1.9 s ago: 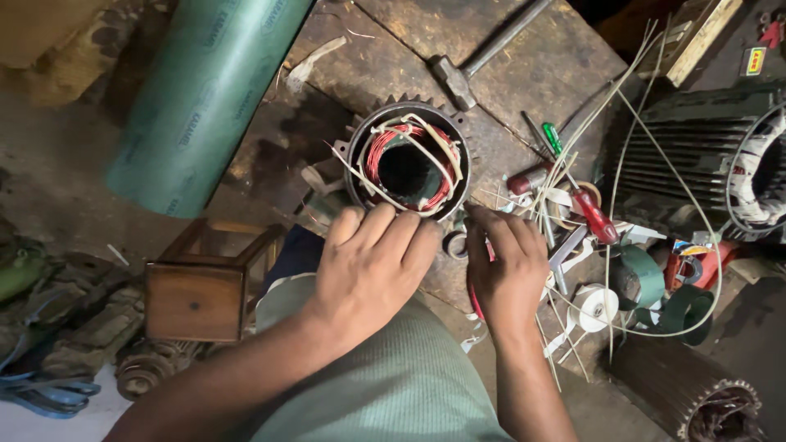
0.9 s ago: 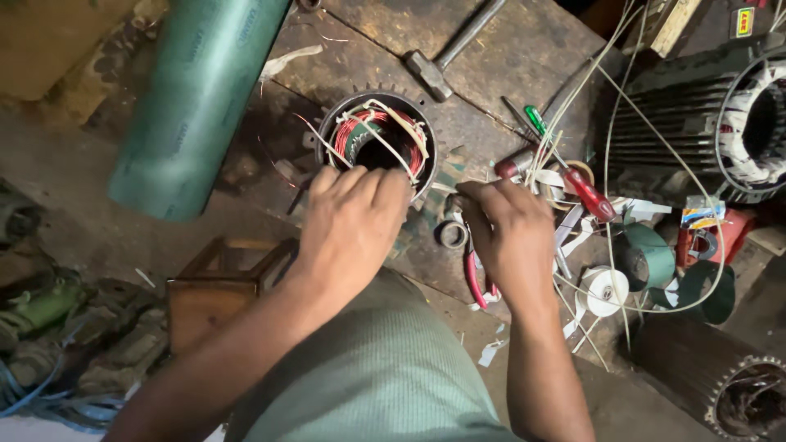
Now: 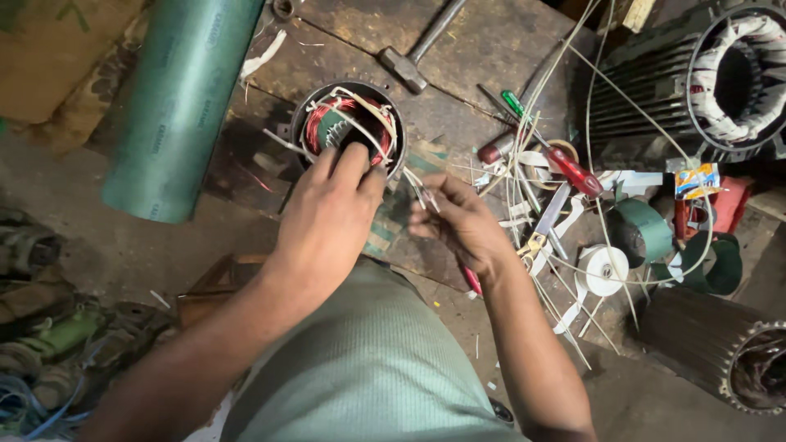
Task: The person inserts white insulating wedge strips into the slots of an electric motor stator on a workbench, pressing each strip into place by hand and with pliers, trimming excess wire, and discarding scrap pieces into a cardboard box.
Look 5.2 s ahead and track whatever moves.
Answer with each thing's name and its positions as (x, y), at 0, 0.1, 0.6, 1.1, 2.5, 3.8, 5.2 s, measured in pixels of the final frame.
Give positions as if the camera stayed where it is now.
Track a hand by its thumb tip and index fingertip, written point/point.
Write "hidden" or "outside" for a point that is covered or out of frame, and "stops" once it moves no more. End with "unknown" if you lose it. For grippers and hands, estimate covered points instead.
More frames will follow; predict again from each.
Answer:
small motor stator with red copper windings: (348, 133) (348, 132) (348, 136) (349, 138) (350, 138) (350, 141) (372, 160)
left hand: (368, 194)/(366, 188) (368, 195)/(368, 188) (338, 189)/(345, 170) (359, 171)/(353, 141) (384, 185)/(391, 166) (387, 168)/(394, 157) (391, 159)/(396, 115)
right hand: (430, 195)/(423, 181) (422, 191)/(417, 167) (451, 157)/(451, 158) (593, 178)/(593, 176) (609, 205)/(609, 211) (709, 331)/(684, 336) (557, 312)/(564, 301)

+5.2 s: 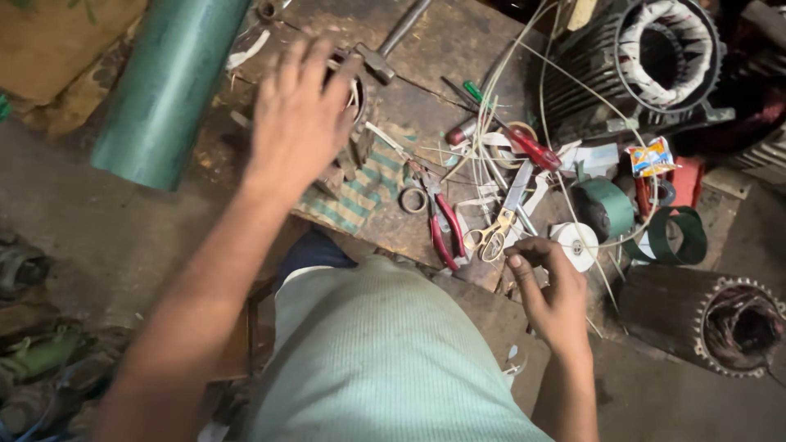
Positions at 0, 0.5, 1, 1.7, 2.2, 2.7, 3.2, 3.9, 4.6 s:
small motor stator with red copper windings: (332, 108) (311, 102) (305, 100) (298, 112) stops
left hand: (349, 108)/(350, 65) (311, 85)/(321, 47) (303, 71)/(295, 63) (283, 59)/(317, 65) (208, 93)/(223, 75) (237, 175)/(238, 164) (418, 296)/(434, 199) outside outside
right hand: (516, 259)/(523, 249) (393, 186)/(403, 162) (333, 99)/(337, 69) (280, 181)/(334, 127) (479, 241)/(492, 235) (556, 239)/(589, 249) (531, 187)/(567, 170) (401, 204)/(424, 161) (287, 233)/(312, 195)

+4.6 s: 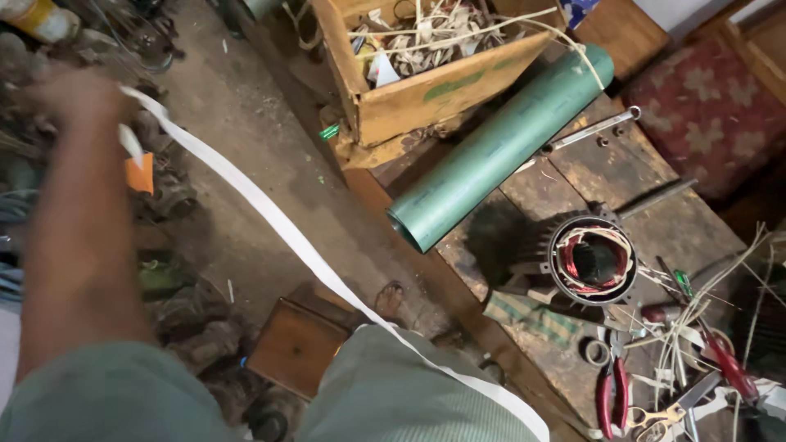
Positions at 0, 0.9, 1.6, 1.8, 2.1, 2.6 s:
roll of white cotton tape: hidden (535, 373) (666, 394) (675, 401) (682, 403) (682, 403)
brass-handled scissors: (673, 411) (673, 411) (673, 411) (682, 428) (688, 430) outside
left hand: (134, 67)/(125, 56) (511, 370)/(505, 349) (653, 392)/(621, 369) (653, 379)/(629, 362) (646, 385)/(634, 377) (679, 376)/(663, 369)
right hand: (544, 368)/(569, 343) (612, 423)/(629, 418) (662, 432)/(675, 439) (677, 440)/outside (658, 435)/outside outside

